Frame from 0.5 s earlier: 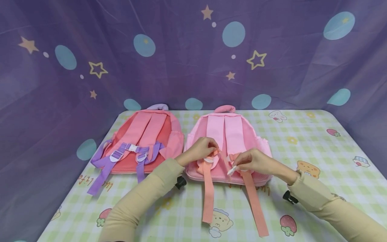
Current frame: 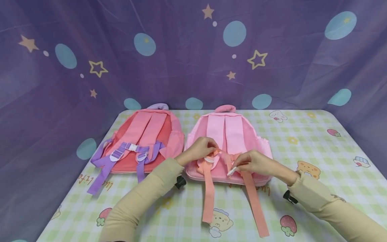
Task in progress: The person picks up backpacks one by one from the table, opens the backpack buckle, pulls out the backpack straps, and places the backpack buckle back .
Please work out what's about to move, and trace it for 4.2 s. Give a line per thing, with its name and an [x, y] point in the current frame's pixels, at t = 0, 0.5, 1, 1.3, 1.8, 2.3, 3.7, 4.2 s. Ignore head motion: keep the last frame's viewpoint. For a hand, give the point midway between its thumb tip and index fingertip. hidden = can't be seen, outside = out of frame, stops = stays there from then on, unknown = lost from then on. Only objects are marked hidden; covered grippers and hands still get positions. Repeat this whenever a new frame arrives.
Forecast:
light pink backpack with peach straps: [227, 145] [227, 145] [227, 145] [227, 144] [227, 145] [227, 145] [246, 145] [257, 145]
left hand: [213, 149] [213, 149] [215, 150] [213, 150] [209, 157] [203, 169] [223, 171] [235, 171]
right hand: [230, 171] [232, 170] [233, 170] [235, 168] [240, 166] [244, 168] [266, 172] [280, 171]

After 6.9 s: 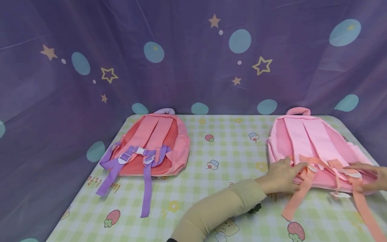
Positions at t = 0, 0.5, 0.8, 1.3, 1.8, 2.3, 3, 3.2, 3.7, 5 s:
left hand: [301, 176] [304, 177] [299, 177] [272, 168] [244, 160] [215, 156] [178, 156] [168, 156] [149, 156] [120, 156]

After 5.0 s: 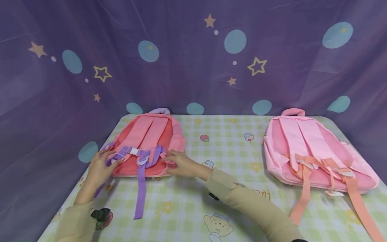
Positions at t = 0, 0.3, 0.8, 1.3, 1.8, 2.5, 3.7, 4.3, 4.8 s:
coral backpack with purple straps: [145, 145] [145, 144] [146, 144] [148, 145] [154, 146] [167, 147] [195, 147] [207, 149] [215, 150]
left hand: [113, 157] [114, 158] [114, 158] [116, 161] [122, 163] [134, 166] [168, 167] [180, 170] [188, 171]
right hand: [160, 166] [159, 168] [160, 169] [164, 169] [171, 170] [185, 173] [221, 175] [233, 177] [243, 179]

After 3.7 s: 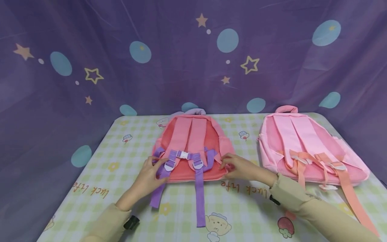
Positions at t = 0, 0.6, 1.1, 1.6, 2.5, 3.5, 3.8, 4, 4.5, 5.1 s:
coral backpack with purple straps: [191, 147] [203, 148] [211, 149] stops
left hand: [164, 169] [176, 170] [185, 172] [189, 173] [192, 164] [201, 157] stops
right hand: [217, 174] [229, 176] [239, 177] [244, 178] [234, 169] [211, 158] [208, 158] stops

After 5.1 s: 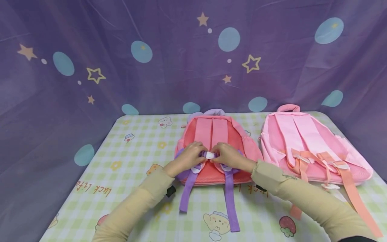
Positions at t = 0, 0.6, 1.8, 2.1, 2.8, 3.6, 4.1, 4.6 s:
left hand: [203, 156] [205, 152] [203, 151] [202, 150] [198, 147] [195, 143] stops
right hand: [206, 158] [208, 154] [212, 155] [214, 157] [214, 160] [212, 152] [207, 145] [203, 145]

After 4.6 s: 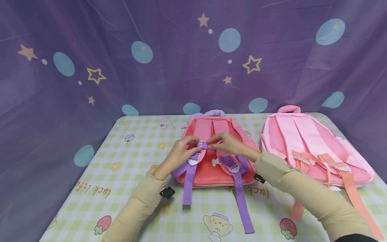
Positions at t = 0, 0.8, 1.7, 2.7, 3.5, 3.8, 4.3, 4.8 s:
left hand: [197, 145] [200, 147] [201, 147] stops
right hand: [203, 146] [206, 147] [206, 147] [208, 147] stops

